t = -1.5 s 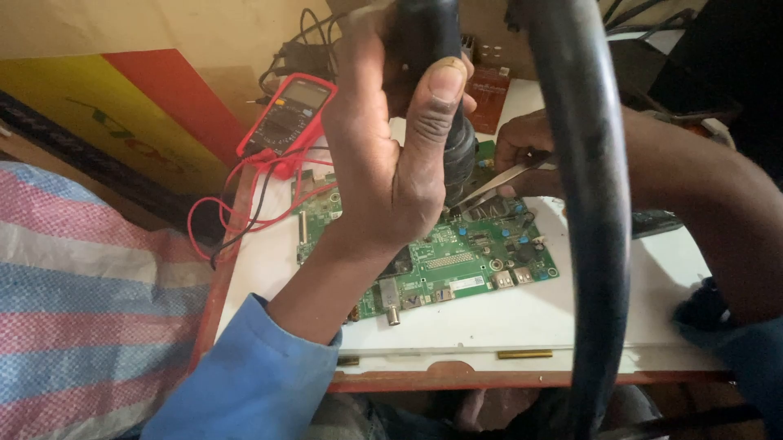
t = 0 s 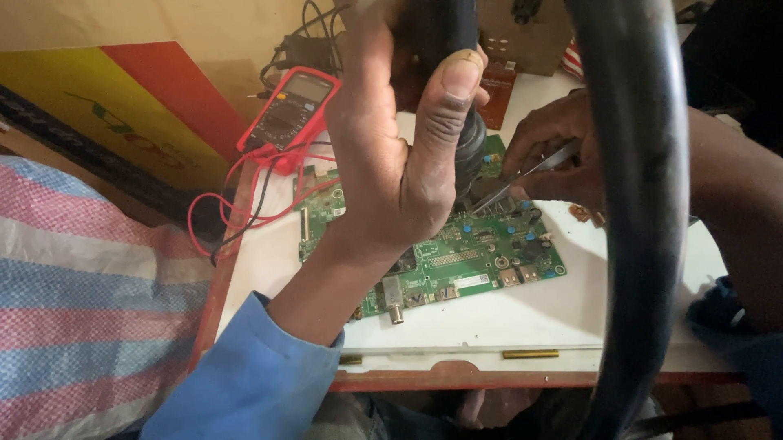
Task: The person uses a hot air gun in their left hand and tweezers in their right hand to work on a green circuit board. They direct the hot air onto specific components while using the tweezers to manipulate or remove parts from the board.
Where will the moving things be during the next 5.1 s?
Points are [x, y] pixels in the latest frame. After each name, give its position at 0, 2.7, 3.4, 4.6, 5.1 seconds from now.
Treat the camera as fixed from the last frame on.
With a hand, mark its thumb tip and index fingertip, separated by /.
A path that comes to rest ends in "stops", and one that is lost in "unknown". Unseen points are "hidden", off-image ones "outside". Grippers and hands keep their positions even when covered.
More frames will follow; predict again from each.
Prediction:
black hot air gun with hose: [448, 86] outside [433, 69] [446, 92] [450, 74]
metal tweezers: [524, 176] outside [559, 90] [517, 144] [511, 156]
right hand: [515, 190]/[509, 179] outside [504, 148]/[520, 138] [489, 175]/[497, 170] [494, 190]/[492, 186]

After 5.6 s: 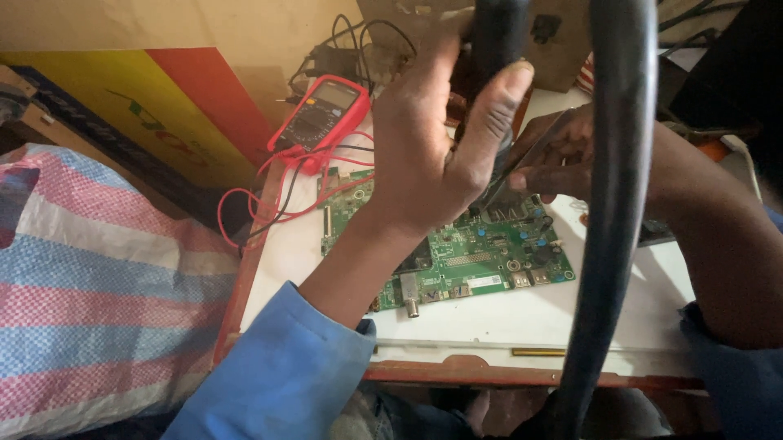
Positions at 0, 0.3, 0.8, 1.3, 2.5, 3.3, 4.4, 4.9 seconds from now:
black hot air gun with hose: [487, 79] [468, 72] [453, 82] [422, 89] [438, 96] [451, 92] [450, 84] [455, 86]
metal tweezers: [526, 159] [522, 161] [532, 143] [537, 142] [526, 155] [526, 153] [528, 145] [528, 143]
left hand: [514, 76]/[495, 48] [496, 67]/[472, 59] [463, 91]/[434, 41] [448, 96]/[437, 73] [438, 96]/[420, 64] [450, 105]/[433, 56] [449, 99]/[430, 70] [463, 96]/[434, 69]
right hand: [515, 190]/[495, 179] [518, 180]/[520, 177] [515, 167]/[511, 166] [514, 174]/[505, 171] [499, 186]/[496, 181] [501, 187]/[497, 179] [504, 170]/[503, 165] [503, 173]/[501, 166]

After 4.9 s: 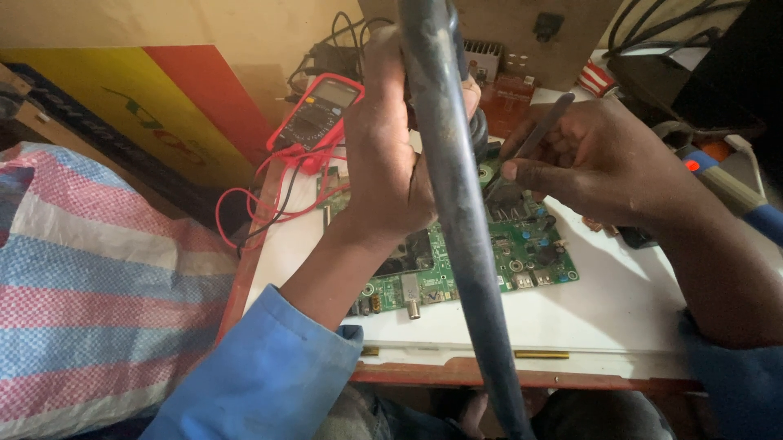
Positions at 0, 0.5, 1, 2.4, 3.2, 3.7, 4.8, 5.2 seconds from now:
black hot air gun with hose: [458, 86] [439, 82] [444, 72] [483, 53] [482, 80] [445, 66] stops
metal tweezers: [530, 144] [535, 140] [545, 126] [553, 107] [540, 146] [546, 157] stops
left hand: [465, 96]/[436, 68] [458, 104]/[445, 46] [459, 96]/[441, 21] [503, 49]/[500, 42] [478, 65]/[475, 28] [450, 70]/[460, 14] [452, 72]/[462, 22] [451, 74]/[466, 29]
right hand: [504, 175]/[502, 167] [505, 174]/[501, 164] [506, 164]/[505, 161] [524, 128]/[532, 150] [512, 176]/[512, 163] [518, 180]/[515, 175] [525, 176]/[527, 179] [527, 173]/[525, 183]

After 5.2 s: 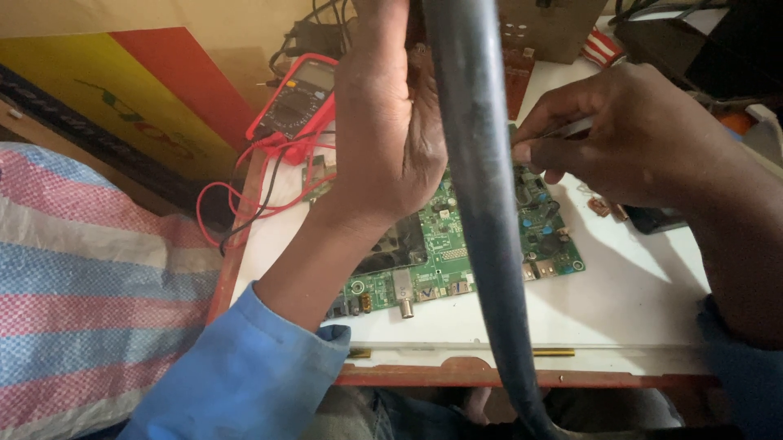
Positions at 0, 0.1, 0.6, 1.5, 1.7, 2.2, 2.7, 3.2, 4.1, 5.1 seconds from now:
black hot air gun with hose: [423, 37] [422, 37] [420, 38] [426, 40] [426, 40] [433, 40] [465, 70] [412, 46] [414, 41] [420, 31]
left hand: [431, 41]/outside [428, 39]/outside [430, 42]/outside [437, 44]/outside [436, 44]/outside [445, 50]/outside [428, 23]/[434, 38] [422, 40]/[448, 13] [428, 43]/[445, 34] [438, 47]/outside

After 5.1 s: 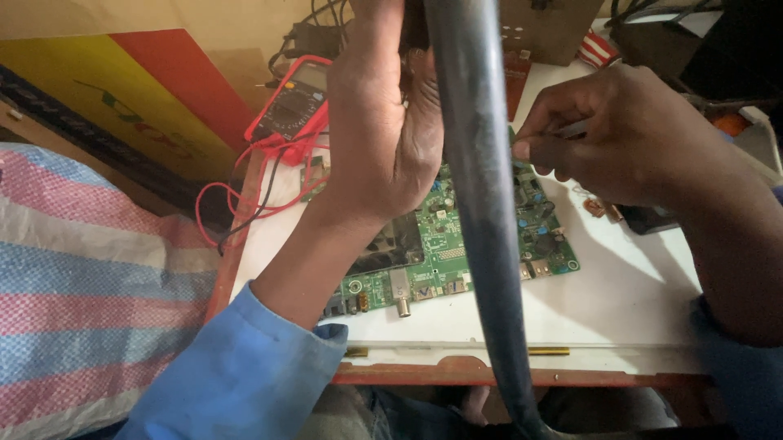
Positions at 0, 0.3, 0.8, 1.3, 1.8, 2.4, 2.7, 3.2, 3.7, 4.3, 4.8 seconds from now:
black hot air gun with hose: [418, 37] [424, 40] [440, 64] [421, 55] [364, 25] [336, 48] [340, 34] [353, 33] [359, 36] [365, 34] [367, 34]
metal tweezers: [551, 136] [552, 135] [561, 121] [525, 99] [529, 55] [487, 69] [480, 71] [473, 77] [476, 69] [473, 81] [469, 87]
left hand: [436, 52]/outside [444, 44]/outside [451, 40]/outside [444, 15]/[421, 14] [361, 5]/outside [318, 21]/outside [378, 21]/outside [373, 23]/[345, 91] [368, 26]/[354, 42] [377, 34]/outside [375, 46]/[358, 17]
right hand: [535, 151]/[532, 167] [538, 153]/[523, 166] [528, 146]/[506, 128] [507, 128]/[513, 120] [492, 70]/[494, 99] [465, 71]/[469, 79] [462, 80]/[471, 90] [460, 82]/[461, 89] [454, 75]/[462, 93] [444, 99]/[456, 117] [447, 105]/[472, 138]

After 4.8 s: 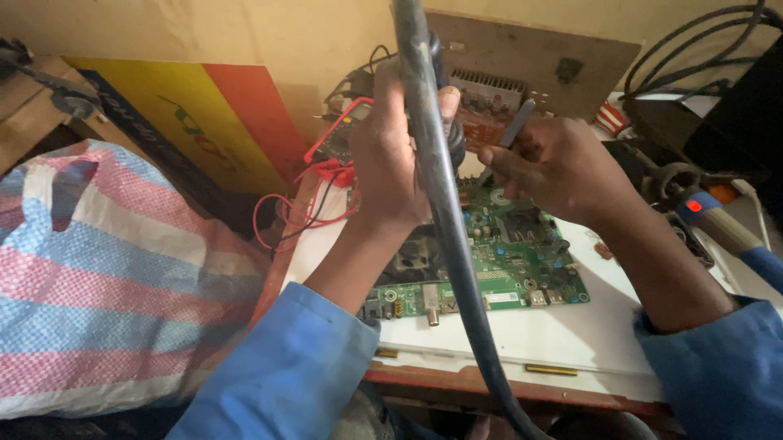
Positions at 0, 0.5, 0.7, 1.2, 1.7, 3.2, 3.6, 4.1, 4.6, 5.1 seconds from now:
black hot air gun with hose: [438, 98] [438, 100] [437, 101] [416, 94] [415, 94] [425, 95] [421, 93] [424, 90] stops

